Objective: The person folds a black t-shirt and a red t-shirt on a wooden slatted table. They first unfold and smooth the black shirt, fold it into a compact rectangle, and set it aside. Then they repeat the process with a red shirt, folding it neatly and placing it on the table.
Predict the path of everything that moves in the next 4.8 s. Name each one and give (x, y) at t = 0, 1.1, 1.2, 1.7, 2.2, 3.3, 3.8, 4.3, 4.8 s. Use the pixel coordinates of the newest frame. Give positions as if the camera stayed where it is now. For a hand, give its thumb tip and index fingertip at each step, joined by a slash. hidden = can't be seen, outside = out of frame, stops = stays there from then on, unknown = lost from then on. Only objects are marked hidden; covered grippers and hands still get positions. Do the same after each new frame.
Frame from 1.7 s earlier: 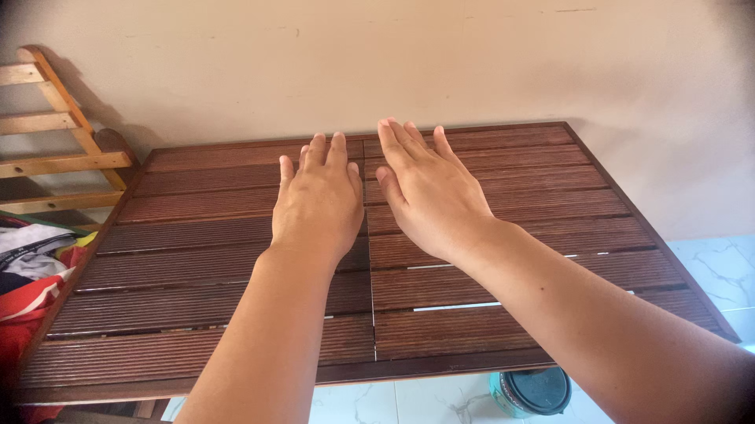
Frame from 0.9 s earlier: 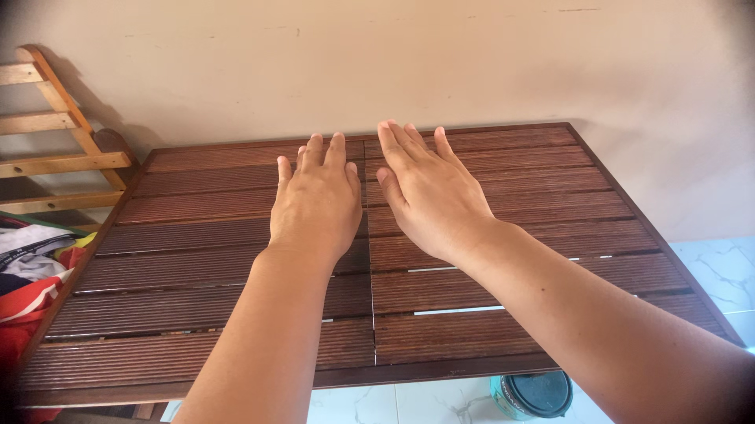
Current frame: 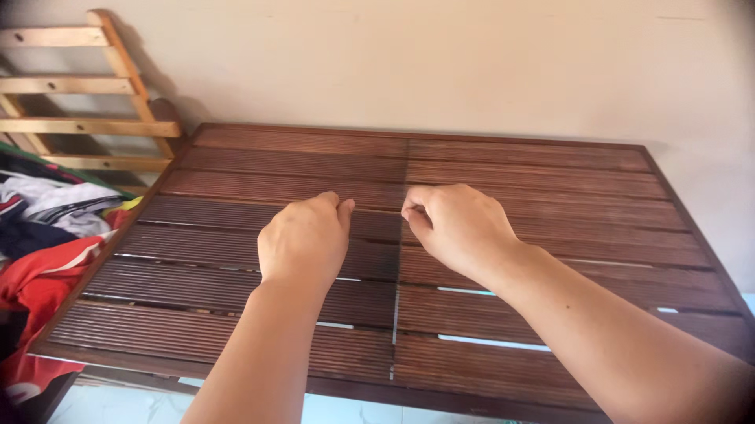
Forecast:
black t-shirt with white lettering: hidden outside outside outside outside (144, 108) (305, 132) (293, 168) (331, 189)
left hand: (348, 200)/(331, 226) (110, 215)/(109, 220) (87, 224)/(87, 232) outside outside (106, 65)/(100, 30) (289, 106)/(272, 61) (264, 45)/(265, 32) (279, 143)/(278, 143)
right hand: (409, 215)/(411, 219) (131, 198)/(142, 202) (115, 208)/(123, 211) outside/(3, 236) outside (146, 6)/(130, 31) (319, 1)/(300, 26) (288, 125)/(292, 105) (364, 133)/(357, 108)

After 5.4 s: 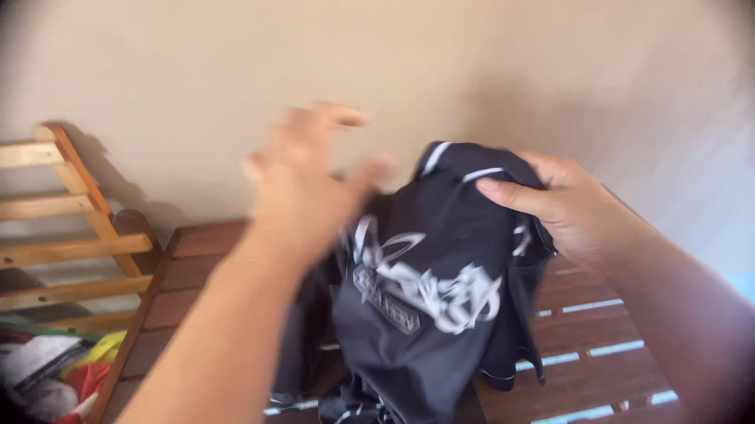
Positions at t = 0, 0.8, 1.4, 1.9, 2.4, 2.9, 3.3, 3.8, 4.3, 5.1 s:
black t-shirt with white lettering: (419, 300) (498, 282) (424, 278) (367, 223) (425, 253) (495, 255) (510, 302) (513, 255) (439, 269) (444, 316)
left hand: (390, 171)/(356, 123) (342, 161)/(329, 148) (359, 188)/(353, 176) (273, 93)/(277, 96) (379, 96)/(341, 50) (481, 226)/(469, 203) (570, 316)/(551, 283) (433, 318)/(433, 298) (355, 116)/(349, 116) (317, 326)/(333, 326)
right hand: (491, 184)/(465, 172) (607, 83)/(582, 91) (469, 182)/(460, 147) (522, 148)/(525, 123) (568, 168)/(542, 174) (592, 153)/(549, 154) (570, 196)/(535, 187) (596, 115)/(565, 58) (587, 236)/(555, 196) (519, 350)/(506, 315)

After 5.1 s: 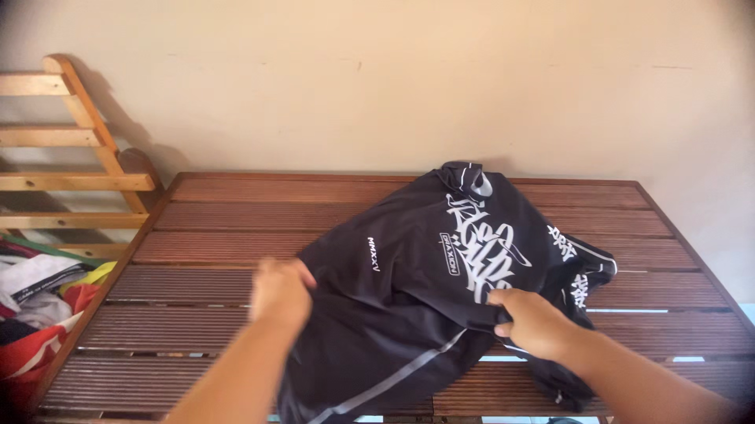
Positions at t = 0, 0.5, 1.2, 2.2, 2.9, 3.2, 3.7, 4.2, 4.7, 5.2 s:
black t-shirt with white lettering: (419, 289) (409, 315) (430, 338) (384, 260) (407, 285) (413, 281) (411, 276) (397, 276) (390, 285) (403, 291)
left hand: (291, 284)/(307, 286) (295, 286)/(262, 268) (372, 263)/(355, 232) (247, 152)/(221, 135) (270, 290)/(246, 276) (215, 287)/(187, 295) (254, 332)/(226, 323) (317, 363)/(305, 333) (331, 359)/(318, 363) (219, 346)/(222, 319)
right hand: (494, 332)/(489, 297) (497, 297)/(487, 261) (489, 257)/(513, 216) (525, 125)/(529, 109) (549, 283)/(560, 250) (562, 292)/(589, 261) (515, 350)/(522, 307) outside/(479, 400) (605, 374)/(627, 394) (587, 321)/(595, 295)

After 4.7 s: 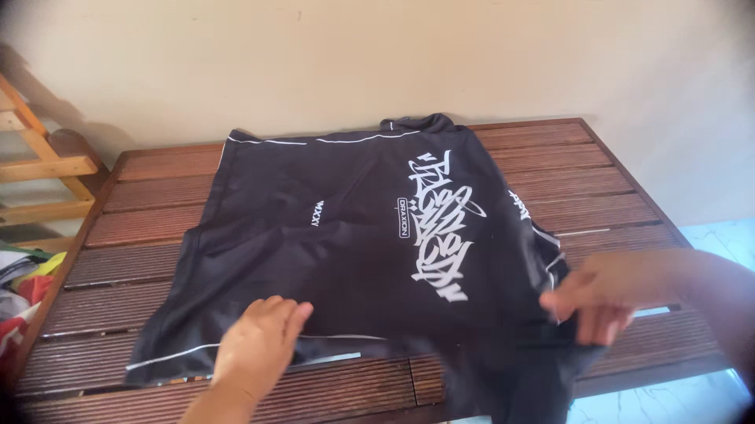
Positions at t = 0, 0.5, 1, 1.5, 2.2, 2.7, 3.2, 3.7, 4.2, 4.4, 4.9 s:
black t-shirt with white lettering: (360, 247) (372, 251) (361, 265) (346, 258) (324, 266) (333, 263) (339, 276) (330, 262) (330, 271) (335, 270) (352, 254)
left hand: (302, 312)/(291, 318) (188, 315)/(189, 289) (263, 228)/(243, 210) (255, 232)/(237, 210) (170, 242)/(162, 249) (241, 169)/(253, 143) (202, 197)/(186, 194) (255, 218)/(221, 196) (202, 250)/(173, 238) (209, 253)/(196, 258) (195, 172)/(199, 190)
right hand: (551, 295)/(572, 312) (540, 258)/(546, 234) (512, 218)/(527, 199) (497, 202)/(526, 190) (514, 170)/(523, 170) (433, 116)/(437, 122) (460, 132)/(452, 139) (449, 176)/(449, 151) (486, 210)/(494, 180) (492, 216)/(493, 190) (410, 204)/(416, 176)

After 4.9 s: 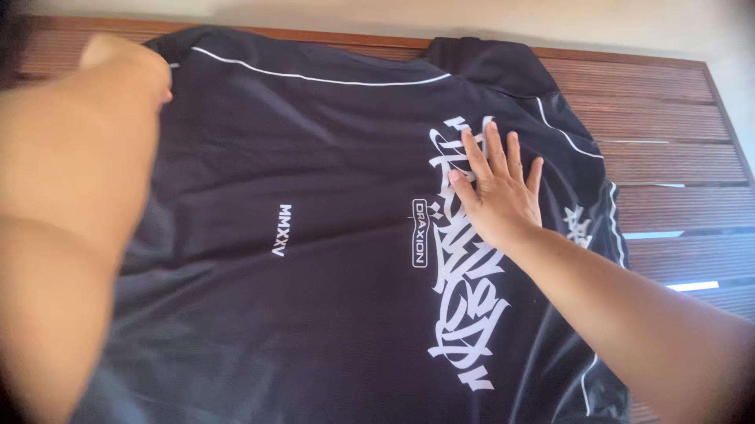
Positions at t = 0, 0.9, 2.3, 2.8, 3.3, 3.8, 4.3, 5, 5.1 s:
black t-shirt with white lettering: (360, 230) (333, 230) (333, 237) (331, 219) (326, 182) (321, 186) (338, 176) (340, 147) (337, 149)
left hand: (118, 77)/(129, 109) (159, 262)/(101, 224) (256, 373)/(284, 345) (57, 319)/(83, 285) (117, 213)/(76, 200) (82, 226)/(34, 184) (204, 227)/(190, 191) (129, 160)/(87, 129) (111, 134)/(78, 112)
right hand: (452, 175)/(466, 131) (493, 118)/(519, 71) (479, 348)/(456, 294) (654, 263)/(621, 244) (414, 248)/(413, 235) (443, 229)/(445, 223) (529, 158)/(544, 155) (610, 183)/(605, 184) (596, 191)/(602, 192)

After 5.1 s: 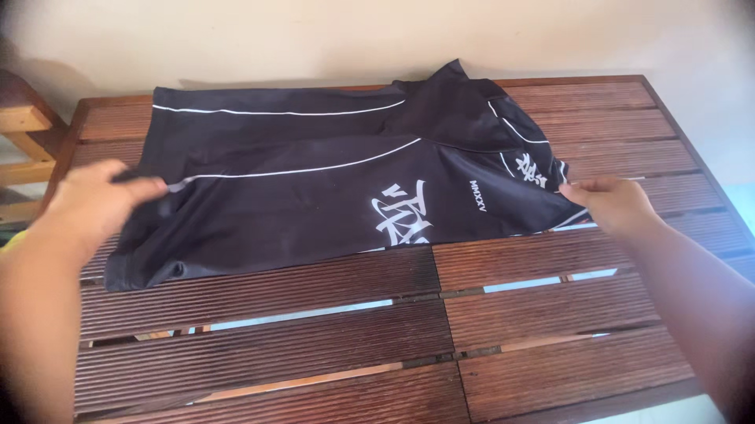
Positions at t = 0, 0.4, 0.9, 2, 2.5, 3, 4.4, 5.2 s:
black t-shirt with white lettering: (348, 177) (358, 181) (351, 204) (354, 214) (360, 209) (356, 229) (432, 231) (371, 222)
left hand: (162, 182)/(132, 169) (165, 223)/(120, 211) (137, 287)/(88, 259) (126, 297)/(76, 279) (136, 300)/(76, 307) (311, 203)/(293, 197) (458, 133)/(457, 121) (421, 236)/(427, 226)
right hand: (576, 188)/(583, 189) (586, 224)/(600, 226) (594, 259)/(610, 258) (588, 264)/(611, 266) (593, 266)/(623, 255) (562, 227)/(554, 206) (537, 258)/(549, 215) (604, 276)/(606, 264)

